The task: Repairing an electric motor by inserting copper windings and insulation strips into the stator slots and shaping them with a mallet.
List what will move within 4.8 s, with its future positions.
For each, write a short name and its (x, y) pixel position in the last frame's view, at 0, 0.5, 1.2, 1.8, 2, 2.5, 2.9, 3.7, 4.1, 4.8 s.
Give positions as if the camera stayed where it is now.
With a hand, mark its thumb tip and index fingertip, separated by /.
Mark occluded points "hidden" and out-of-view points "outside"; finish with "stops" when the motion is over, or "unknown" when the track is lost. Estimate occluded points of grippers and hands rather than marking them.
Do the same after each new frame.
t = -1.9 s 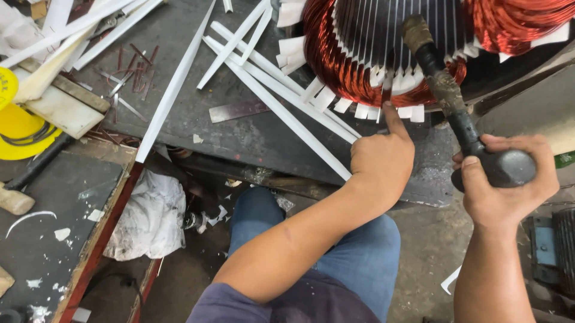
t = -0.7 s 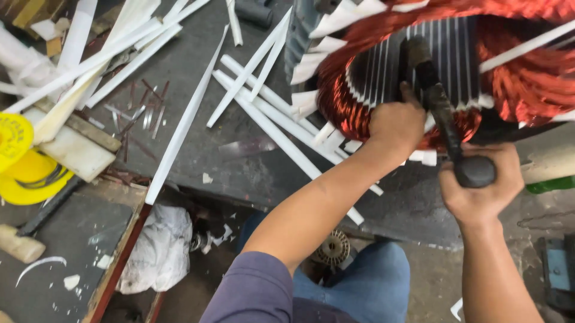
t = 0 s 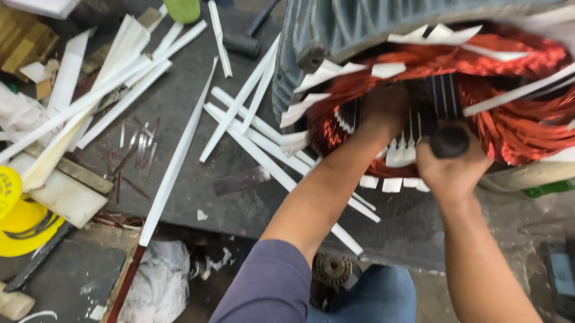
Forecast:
black rubber mallet with taped handle: (447, 130) (444, 156) (475, 214) (473, 190) (476, 191) (448, 138) (449, 129) (463, 187) (493, 201) (461, 168)
flat reddish metal blade: (389, 94) (389, 105) (394, 161) (397, 161) (395, 144) (399, 78) (400, 84) (404, 137) (401, 158) (403, 112)
left hand: (397, 98)/(397, 100) (389, 167)/(388, 124) (397, 242)/(393, 182) (401, 243)/(395, 188) (398, 221)/(397, 168) (400, 121)/(402, 87) (408, 109)/(409, 111) (401, 210)/(405, 162) (407, 239)/(405, 186) (417, 161)/(405, 127)
right hand: (431, 137)/(441, 127) (448, 187)/(459, 186) (487, 262)/(514, 266) (485, 240)/(510, 244) (489, 239)/(519, 241) (449, 170)/(463, 160) (440, 145)/(451, 131) (475, 239)/(499, 240) (510, 265)/(535, 262) (475, 221)/(496, 218)

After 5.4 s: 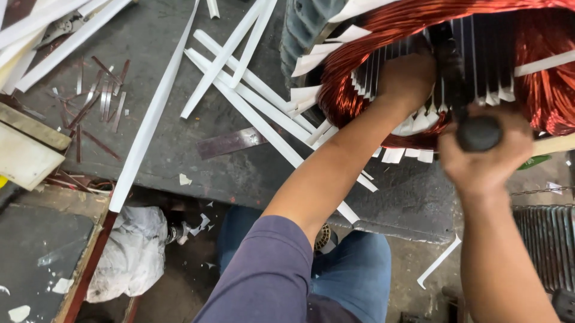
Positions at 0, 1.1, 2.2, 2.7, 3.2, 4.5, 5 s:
black rubber mallet with taped handle: (458, 94) (517, 185) (471, 108) (453, 99) (460, 100) (551, 250) hidden
flat reddish metal blade: (419, 43) (420, 130) (429, 44) hidden hidden (413, 146) (429, 130)
left hand: (417, 69)/(420, 58) (429, 214)/(426, 161) (429, 92)/(428, 51) (429, 80)/(427, 92) (440, 72)/(441, 79) (416, 220)/(414, 169) (436, 217)/(436, 163)
right hand: (461, 126)/(472, 114) (533, 258)/(562, 251) (474, 149)/(490, 136) (446, 117)/(464, 98) (444, 98)/(467, 75) outside unknown

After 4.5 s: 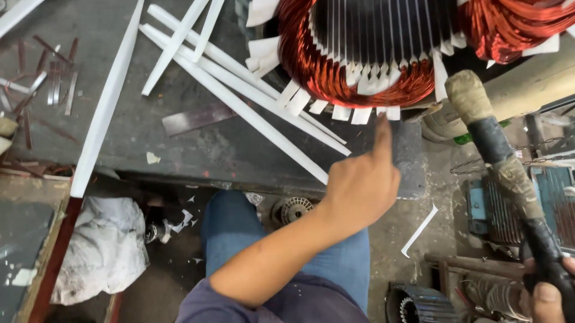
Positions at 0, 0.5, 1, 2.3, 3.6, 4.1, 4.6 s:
black rubber mallet with taped handle: (515, 188) hidden hidden (429, 50) (530, 109) (506, 151) (471, 216)
flat reddish metal blade: (382, 94) (396, 78) (391, 81) hidden (404, 73) (395, 77) (357, 161)
left hand: (391, 167)/(385, 117) (410, 163)/(406, 111) (402, 161)/(394, 108) (405, 30)/(406, 37) (420, 158)/(412, 103) (424, 159)/(412, 105) (320, 223)/(328, 181)

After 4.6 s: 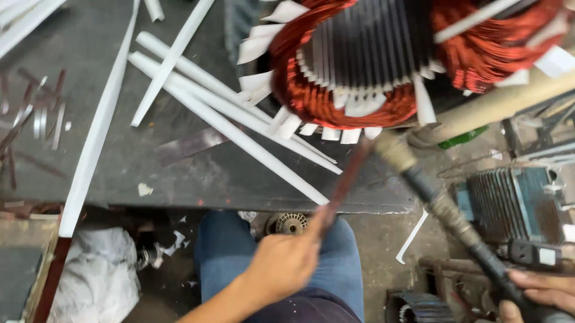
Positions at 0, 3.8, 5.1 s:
black rubber mallet with taped handle: (458, 229) (218, 157) (218, 157)
flat reddish metal blade: (346, 184) hidden (95, 113)
right hand: (515, 289)/(514, 280) (399, 175)/(394, 176) (392, 168)/(390, 169)

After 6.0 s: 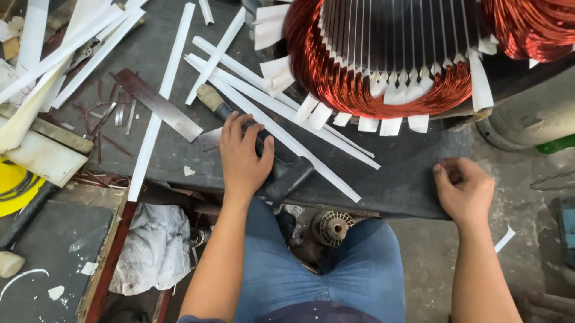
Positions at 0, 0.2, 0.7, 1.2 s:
left hand: (268, 138)/(263, 129) (267, 137)/(263, 130) (269, 137)/(261, 124) (266, 133)/(254, 117)

